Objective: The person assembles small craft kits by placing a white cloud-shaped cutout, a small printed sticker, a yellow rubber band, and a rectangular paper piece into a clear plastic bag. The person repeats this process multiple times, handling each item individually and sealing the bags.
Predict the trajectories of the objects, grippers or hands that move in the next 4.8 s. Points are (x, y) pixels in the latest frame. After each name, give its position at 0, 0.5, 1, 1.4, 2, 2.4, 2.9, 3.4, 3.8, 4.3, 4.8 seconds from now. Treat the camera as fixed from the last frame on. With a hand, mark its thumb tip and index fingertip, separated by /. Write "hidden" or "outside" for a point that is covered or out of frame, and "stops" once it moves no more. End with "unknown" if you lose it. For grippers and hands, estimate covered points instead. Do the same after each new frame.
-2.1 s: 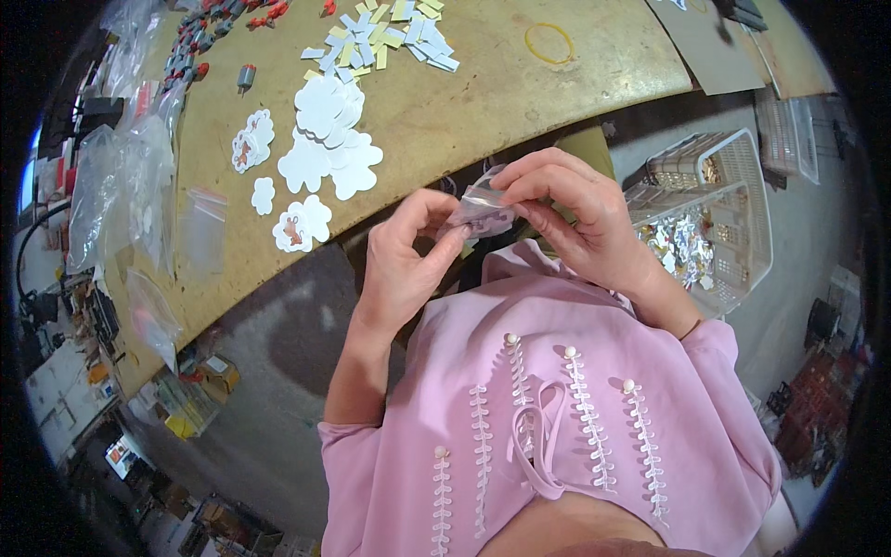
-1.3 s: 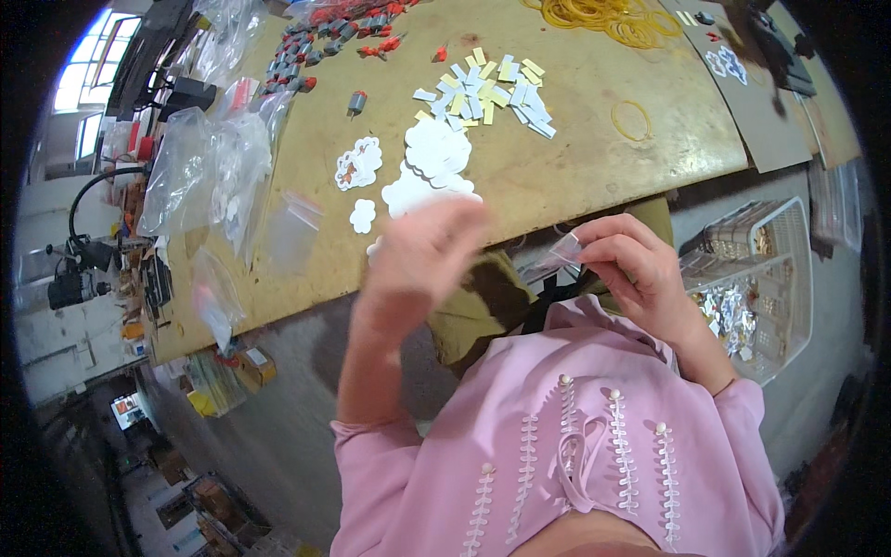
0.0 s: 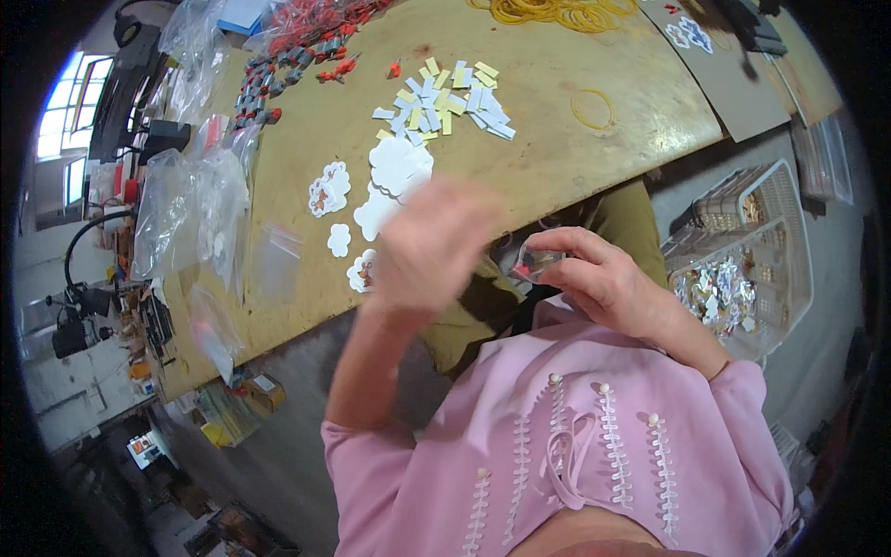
small clear zip bag: (533, 263) (563, 236) (573, 239) (563, 238) (572, 240) (569, 249) (555, 258) (539, 265) (532, 265) (536, 272) (514, 299)
small red plastic part: (394, 70) (507, 123) (606, 226) (570, 242) (581, 243) (575, 253) (560, 262) (544, 270) (534, 271) hidden hidden
bunch of yellow rubber bands: hidden hidden hidden hidden (534, 28) (544, 110) (528, 193) (513, 215) (508, 220) (550, 256) (511, 296)
left hand: (483, 223)/(487, 204) (500, 130)/(501, 116) (565, 212)/(575, 199) (572, 40)/(571, 27) (519, 2)/(517, 8) (541, 128)/(545, 116) (524, 215)/(528, 201) (502, 227)/(510, 207) (490, 226)/(501, 213) (517, 256)/(524, 243) (503, 329)/(498, 312)
right hand: (554, 289)/(543, 276) (584, 262)/(575, 245) (585, 268)/(579, 247) (584, 272)/(582, 251) (591, 266)/(586, 253) (584, 277)/(585, 258) (568, 306)/(570, 268) (561, 290)/(556, 274) (557, 292)/(548, 275) (550, 292)/(541, 281) (543, 321)/(523, 310)

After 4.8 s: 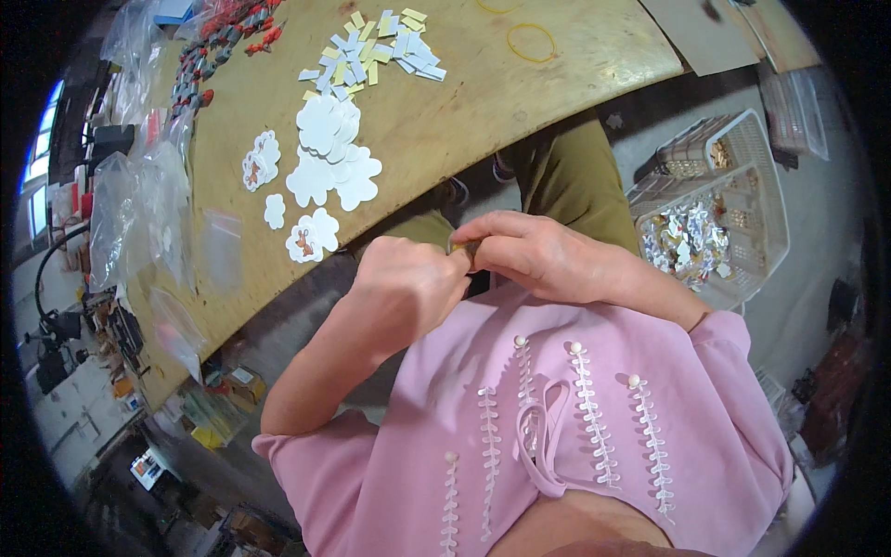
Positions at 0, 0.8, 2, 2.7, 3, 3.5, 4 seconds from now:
small clear zip bag: (465, 251) (465, 233) (476, 225) stops
bunch of yellow rubber bands: (462, 249) (463, 230) (480, 222) (478, 226) stops
left hand: (458, 284)/(450, 267) (455, 270)/(451, 249) (452, 229)/(446, 223) (473, 235)/(462, 226) (462, 227)/(453, 223) (458, 226)/(447, 222) (448, 226)/(440, 223)
right hand: (500, 272)/(475, 262) (492, 248)/(478, 238) (494, 232)/(476, 215) (489, 244)/(478, 230) (497, 222)/(485, 204) (499, 215)/(484, 201) (490, 200)/(488, 199)

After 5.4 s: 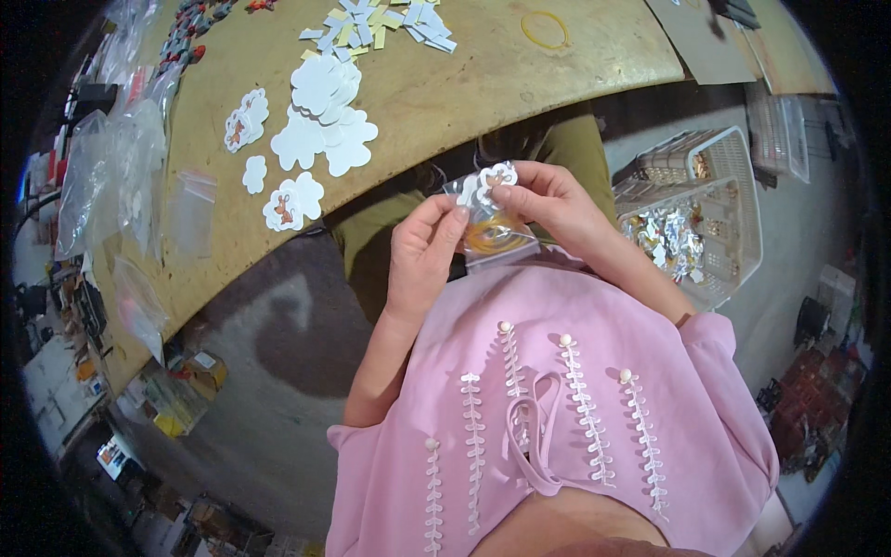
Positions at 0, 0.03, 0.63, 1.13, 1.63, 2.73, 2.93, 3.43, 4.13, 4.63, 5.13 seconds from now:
small clear zip bag: (490, 217) (487, 219) (489, 226) (507, 228) hidden hidden hidden hidden hidden hidden hidden
bunch of yellow rubber bands: (491, 235) (489, 236) (491, 247) (515, 242) hidden hidden hidden hidden hidden hidden hidden
small clear zip bag: hidden hidden hidden hidden hidden (200, 193) (204, 189) (160, 243) (433, 217) (440, 200) (433, 240)
left hand: (462, 210)/(471, 203) (460, 208)/(471, 205) (454, 215)/(458, 203) (504, 261)/(468, 185) (425, 227)/(417, 205) (198, 213)/(193, 223) (206, 198)/(198, 214) (153, 258)/(158, 250) (432, 240)/(414, 222) (411, 216)/(407, 212) (435, 263)/(431, 261)
right hand: (499, 187)/(485, 194) (498, 184)/(483, 196) (511, 176)/(486, 202) (517, 165)/(500, 183) (651, 199)/(653, 203) (464, 213)/(451, 204) (468, 225)/(452, 217) (457, 228)/(444, 224) (430, 219)/(448, 236) (436, 220)/(464, 236) (463, 253)/(443, 228)

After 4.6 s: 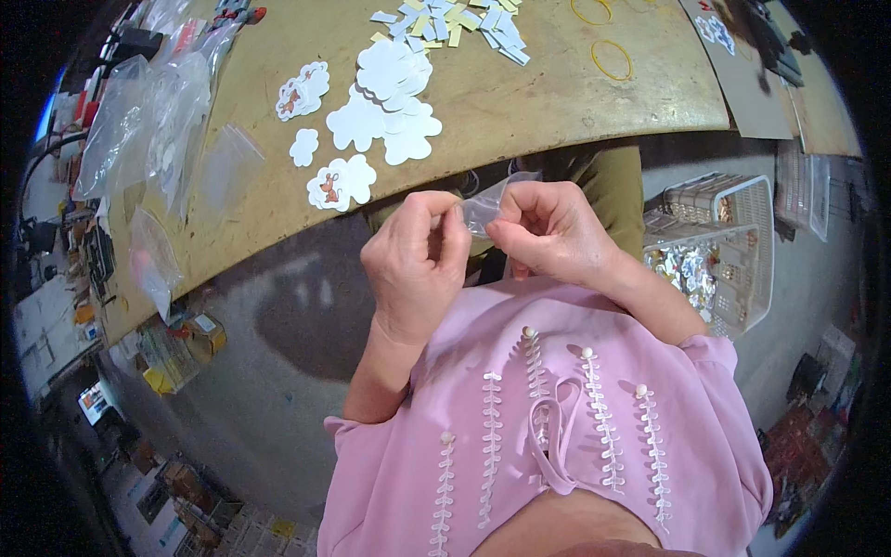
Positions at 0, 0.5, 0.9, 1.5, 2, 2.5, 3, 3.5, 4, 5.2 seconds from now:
small clear zip bag: (490, 206) (478, 244) (486, 242) (484, 240) (478, 220) (455, 225) (472, 230) (458, 241) (463, 241) (512, 205)
cloud-shaped cutout with purple cat print: (351, 180) (351, 180) (341, 177) (338, 197) (291, 170) (439, 223) hidden hidden hidden hidden
small brown mouse sticker: hidden hidden hidden hidden (348, 181) (348, 181) (348, 181) (356, 188) (451, 235) hidden
left hand: (457, 217)/(456, 213) (472, 266)/(471, 264) (349, 207)/(351, 179) (357, 218)/(339, 190) (271, 184)/(275, 179) (419, 236)/(418, 229) (450, 258)/(454, 234) (358, 207)/(345, 185) (430, 244)/(425, 241) (499, 65)/(503, 55)
right hand: (483, 225)/(507, 245) (505, 261)/(491, 234) (526, 260)/(507, 247) (519, 258)/(505, 244) (514, 241)/(496, 229) (493, 250)/(464, 234) (496, 260)/(470, 241) (496, 255)/(485, 243) (488, 264)/(480, 243) (529, 241)/(528, 220)

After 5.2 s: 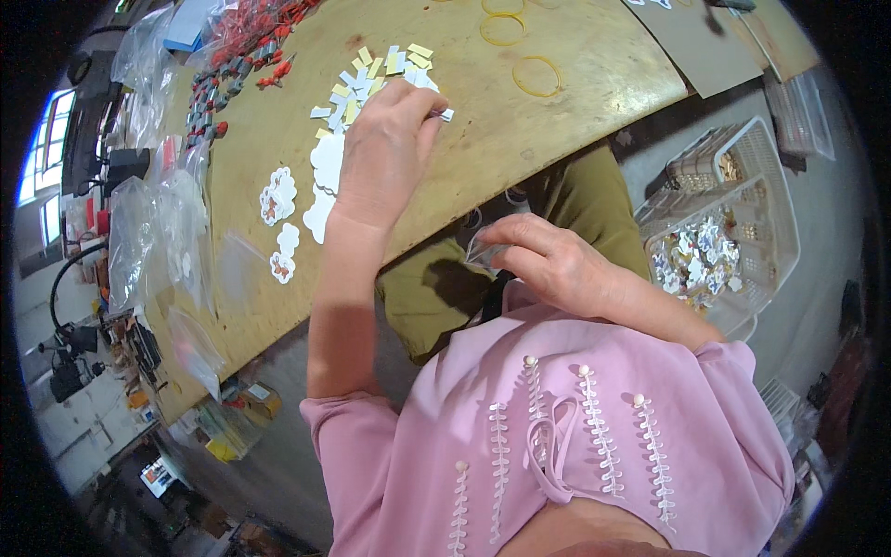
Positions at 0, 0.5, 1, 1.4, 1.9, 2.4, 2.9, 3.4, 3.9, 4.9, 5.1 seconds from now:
small clear zip bag: (486, 251) (489, 241) (480, 235) (483, 235) (486, 241) (502, 229) (489, 232) (478, 235) (493, 253) (494, 257) (509, 241)
small rectangular paper pieces: (443, 113) (444, 160) (477, 239) (482, 230) hidden hidden hidden hidden hidden hidden hidden
small gray motor with red tip: (216, 131) (216, 131) (216, 131) (216, 131) (216, 131) (218, 127) (220, 125) (435, 224) (486, 254) hidden hidden
small red plastic part: (265, 82) (265, 82) (265, 82) (265, 82) (265, 82) (267, 82) (303, 125) (397, 235) (439, 268) hidden hidden
left hand: (437, 121)/(438, 111) (439, 171)/(432, 157) (441, 244)/(437, 232) (470, 266)/(471, 231) (475, 258)/(473, 249) (263, 93)/(264, 82) (224, 126)/(224, 115) (426, 235)/(425, 198) (469, 261)/(458, 244) (472, 47)/(483, 37) outside
right hand: (512, 278)/(505, 260) (519, 271)/(511, 248) (516, 266)/(503, 242) (513, 265)/(501, 240) (517, 262)/(502, 245) (535, 247)/(520, 235) (523, 248)/(510, 237) (508, 262)/(496, 242) (509, 286)/(488, 273) (523, 286)/(511, 269) (529, 274)/(524, 257)

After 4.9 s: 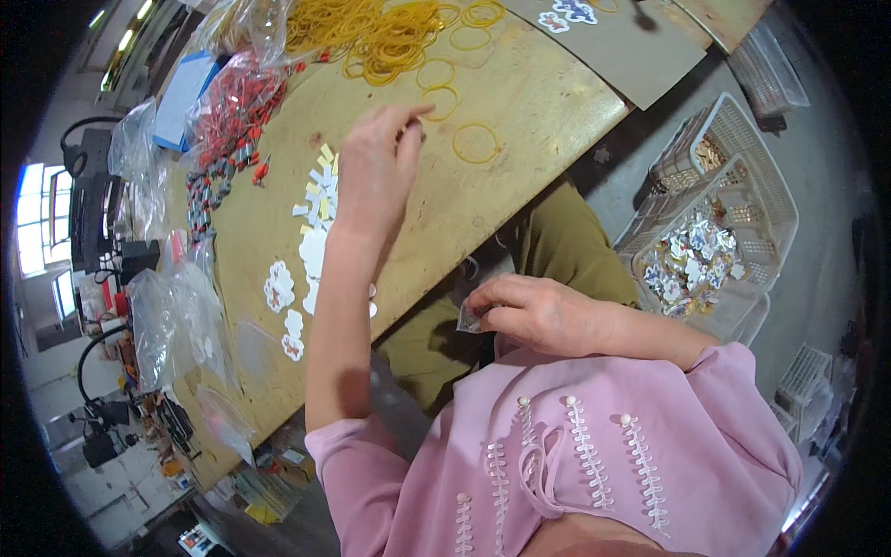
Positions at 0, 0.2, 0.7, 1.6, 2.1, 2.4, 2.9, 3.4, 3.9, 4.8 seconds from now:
small clear zip bag: (472, 315) (484, 298) (497, 285) (489, 291) (491, 294) (489, 299) (491, 293) (479, 298) (482, 302) (462, 333)
bunch of yellow rubber bands: hidden hidden (448, 66) (425, 100) (462, 148) (468, 145) (462, 147) (397, 197) (462, 296) (462, 331)
yellow rubber band: (476, 143) (476, 143) (476, 143) (476, 143) (476, 143) (476, 140) (467, 146) (396, 197) (462, 296) hidden
left hand: (415, 127)/(424, 113) (437, 67)/(443, 53) (435, 74)/(425, 63) (422, 102)/(409, 99) (459, 141)/(467, 116) (463, 139)/(463, 115) (450, 130)/(442, 119) (392, 201)/(392, 178) (440, 318)/(440, 300) (456, 371)/(447, 347)
right hand: (503, 336)/(489, 323) (508, 324)/(499, 310) (522, 317)/(511, 300) (510, 322)/(504, 309) (513, 336)/(502, 314) (514, 339)/(501, 318) (520, 333)/(506, 309) (510, 314)/(498, 304) (483, 331)/(470, 322) (484, 351)/(461, 343)

